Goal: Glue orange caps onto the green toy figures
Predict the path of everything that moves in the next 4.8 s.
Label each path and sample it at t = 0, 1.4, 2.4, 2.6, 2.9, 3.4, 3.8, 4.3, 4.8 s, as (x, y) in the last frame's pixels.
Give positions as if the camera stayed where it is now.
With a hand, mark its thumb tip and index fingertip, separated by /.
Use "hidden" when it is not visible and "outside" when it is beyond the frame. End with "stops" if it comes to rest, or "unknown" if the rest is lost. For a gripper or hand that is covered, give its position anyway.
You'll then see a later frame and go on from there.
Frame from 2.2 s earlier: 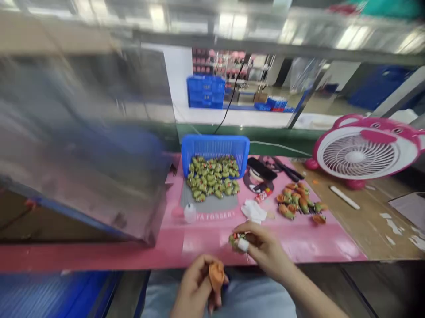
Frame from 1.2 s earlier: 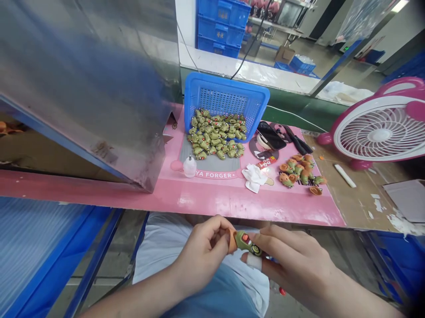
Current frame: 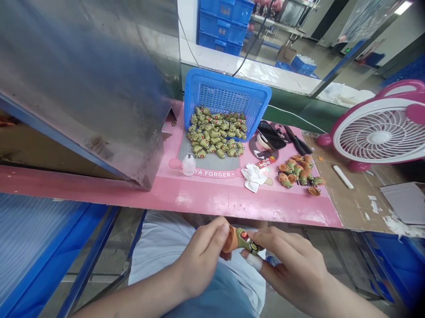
orange cap: (230, 239) (234, 250) (232, 243) (231, 245) (231, 247) (235, 234) (239, 236) (238, 230) (233, 228)
green toy figure: (248, 241) (248, 255) (245, 245) (245, 247) (246, 250) (253, 238) (256, 238) (255, 235) (249, 237)
left hand: (228, 222)/(232, 250) (236, 235)/(236, 263) (231, 233)/(236, 258) (232, 234)/(237, 260) (232, 235)/(237, 263) (224, 236)/(242, 227) (230, 242)/(249, 228) (230, 235)/(243, 222) (231, 229)/(233, 212)
right hand: (250, 253)/(248, 243) (253, 271)/(246, 256) (256, 252)/(243, 246) (256, 256)/(245, 249) (255, 262)/(242, 250) (248, 248)/(252, 239) (258, 247)/(257, 240) (254, 244)/(253, 232) (252, 243)/(251, 234)

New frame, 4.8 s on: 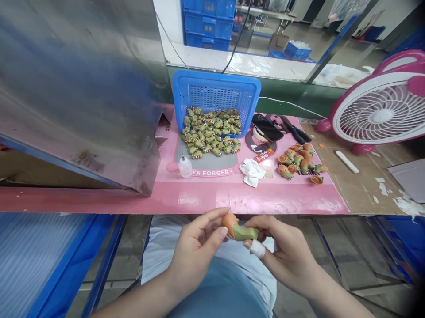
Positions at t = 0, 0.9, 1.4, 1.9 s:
left hand: (228, 226)/(230, 210) (230, 236)/(229, 213) (224, 243)/(226, 213) (225, 240)/(225, 213)
right hand: (249, 239)/(248, 230) (243, 246)/(244, 237) (244, 247)/(244, 232) (243, 243)/(242, 230)

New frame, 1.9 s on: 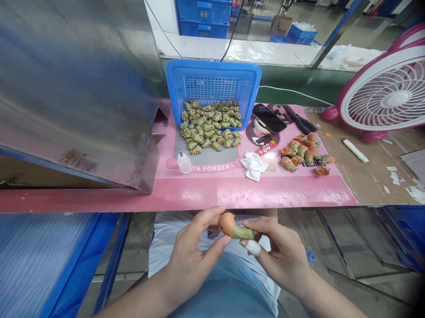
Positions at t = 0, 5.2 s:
orange cap: (227, 223) (272, 167)
green toy figure: (244, 233) (278, 171)
left hand: (225, 237)/(224, 209) (221, 232)/(218, 232)

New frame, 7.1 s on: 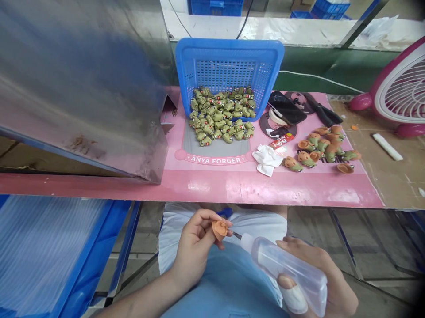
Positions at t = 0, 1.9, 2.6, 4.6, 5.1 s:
clear glue bottle: (286, 268) (281, 275) (287, 279) (191, 163) (191, 163)
orange cap: (220, 230) (224, 234) (223, 234) hidden (200, 211)
green toy figure: hidden hidden hidden (223, 135) (234, 152)
left hand: (222, 223)/(220, 222) (227, 228)/(228, 226) (227, 230)/(229, 226) unknown
right hand: (282, 270)/(282, 248) (278, 274)/(278, 252) (282, 285)/(282, 257) (223, 138)/(227, 134) (235, 156)/(234, 150)

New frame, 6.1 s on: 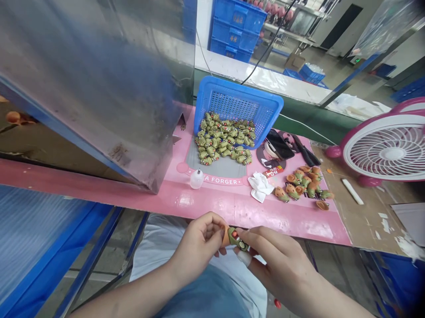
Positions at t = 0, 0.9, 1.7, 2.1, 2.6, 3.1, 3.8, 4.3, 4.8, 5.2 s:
orange cap: (225, 236) (223, 237) (228, 247) (228, 248) (225, 241) (230, 229) (231, 235) (235, 242) (236, 246) (235, 241)
green toy figure: (239, 238) (240, 239) (243, 253) (242, 254) (239, 245) (242, 233) (248, 244) (254, 258) (253, 262) (250, 256)
left hand: (227, 233)/(228, 232) (222, 225)/(228, 242) (229, 234)/(232, 261) (230, 234)/(232, 261) (227, 228)/(230, 250) (224, 235)/(232, 234) (233, 243)/(231, 237) (236, 254)/(233, 241) (236, 260)/(242, 237) (237, 253)/(240, 233)
right hand: (249, 249)/(236, 237) (246, 250)/(240, 238) (246, 261)/(243, 250) (250, 262)/(241, 251) (241, 254)/(238, 241) (242, 233)/(250, 241) (249, 254)/(248, 241) (255, 267)/(254, 251) (255, 274)/(254, 257) (251, 264)/(250, 253)

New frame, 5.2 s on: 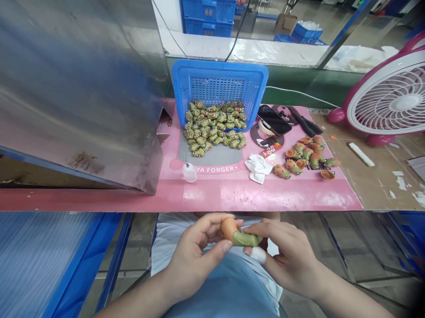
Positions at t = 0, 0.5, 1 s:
orange cap: (229, 228) (226, 218) (230, 226)
green toy figure: (246, 239) (239, 222) (244, 218)
left hand: (232, 239)/(234, 219) (230, 223)/(230, 212) (224, 233)/(229, 216)
right hand: (247, 248)/(245, 237) (240, 228)/(241, 227) (248, 224)/(243, 212)

